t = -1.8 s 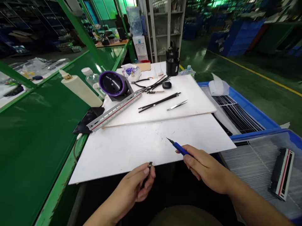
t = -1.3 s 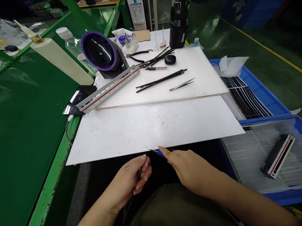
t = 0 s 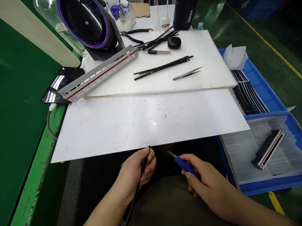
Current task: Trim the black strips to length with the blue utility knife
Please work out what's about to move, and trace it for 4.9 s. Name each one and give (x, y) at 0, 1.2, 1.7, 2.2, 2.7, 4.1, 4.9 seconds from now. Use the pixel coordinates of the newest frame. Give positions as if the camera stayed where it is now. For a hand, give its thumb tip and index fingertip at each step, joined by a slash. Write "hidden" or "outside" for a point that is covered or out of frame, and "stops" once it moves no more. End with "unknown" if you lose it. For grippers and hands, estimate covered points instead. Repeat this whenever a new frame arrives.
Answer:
thin black strip: (137, 188) (140, 186) (141, 185) (143, 185) (143, 186) (145, 184) (146, 184)
left hand: (149, 148)/(149, 161) (155, 145)/(151, 162) (155, 145)/(153, 161) (155, 144)/(152, 161) (157, 146)/(154, 161) (157, 145)/(152, 163) (160, 144)/(153, 163)
right hand: (187, 171)/(177, 158) (176, 158)/(157, 144) stops

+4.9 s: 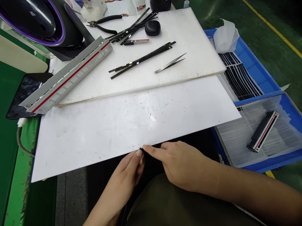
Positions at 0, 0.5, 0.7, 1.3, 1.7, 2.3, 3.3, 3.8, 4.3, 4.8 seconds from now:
thin black strip: (130, 195) (129, 196) (129, 196) (129, 196) (129, 195) (129, 195) (129, 196) (129, 195) (125, 197) (123, 196)
left hand: (144, 149)/(140, 169) (144, 150)/(140, 168) (143, 151)/(139, 169) (143, 150)/(139, 168) (142, 151)/(139, 168) (142, 150)/(139, 169) (143, 151)/(139, 168) (143, 150)/(139, 168) (141, 153)/(138, 169) (136, 154)/(137, 169)

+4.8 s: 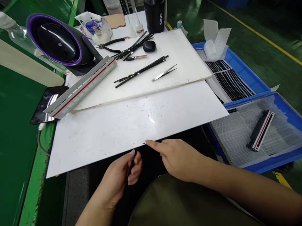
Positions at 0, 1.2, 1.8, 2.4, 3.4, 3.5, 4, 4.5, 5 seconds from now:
right hand: (164, 154)/(146, 142) (159, 157)/(141, 145) stops

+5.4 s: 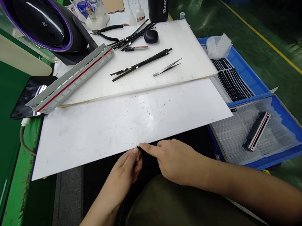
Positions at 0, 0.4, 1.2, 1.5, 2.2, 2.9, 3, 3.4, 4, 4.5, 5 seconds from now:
thin black strip: (128, 191) (128, 190) (128, 191) (128, 192) (124, 190) (124, 185) (124, 186) (123, 186) (122, 187) (124, 188) (123, 192)
right hand: (161, 157)/(141, 146) (160, 156)/(141, 145) (162, 157)/(141, 145) (161, 158)/(141, 145) (162, 155)/(143, 142) (161, 156)/(140, 145) (161, 157)/(141, 145) (162, 154)/(141, 144) (162, 156)/(142, 143) (160, 156)/(139, 143) (165, 154)/(144, 138)

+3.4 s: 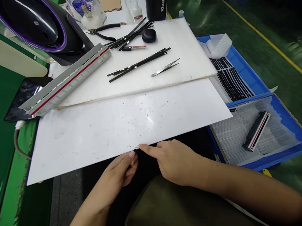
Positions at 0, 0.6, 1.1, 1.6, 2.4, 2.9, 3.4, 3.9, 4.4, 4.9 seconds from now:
thin black strip: (121, 191) (120, 192) (121, 193) (120, 197) (125, 191) stops
left hand: (134, 152)/(131, 170) (135, 151)/(133, 168) (135, 151)/(134, 167) (135, 155)/(136, 170) (139, 148)/(137, 165) stops
right hand: (161, 157)/(139, 146) (161, 159)/(140, 145) (158, 159)/(137, 146) (163, 157)/(142, 141) (159, 160)/(141, 146) stops

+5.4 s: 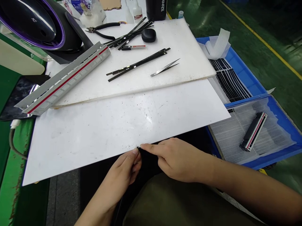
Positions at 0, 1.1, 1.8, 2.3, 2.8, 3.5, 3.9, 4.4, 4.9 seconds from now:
blue utility knife: hidden hidden hidden hidden (155, 147) (169, 142) (171, 148) (158, 151) (148, 154)
thin black strip: (126, 191) (126, 190) (127, 189) (127, 190) (123, 191) (124, 198) (123, 197) (118, 196) (123, 196)
left hand: (139, 148)/(136, 165) (139, 147)/(136, 164) (140, 148)/(136, 165) (140, 147)/(136, 164) (138, 150)/(134, 168) (138, 155)/(140, 173) (133, 155)/(139, 173) (134, 151)/(134, 168) (138, 150)/(136, 169)
right hand: (159, 159)/(141, 146) (160, 159)/(141, 146) (160, 160)/(141, 146) (160, 159)/(141, 146) (165, 155)/(146, 140) (174, 148)/(158, 131) (176, 154)/(161, 136) (166, 156)/(148, 139) (157, 159)/(138, 145)

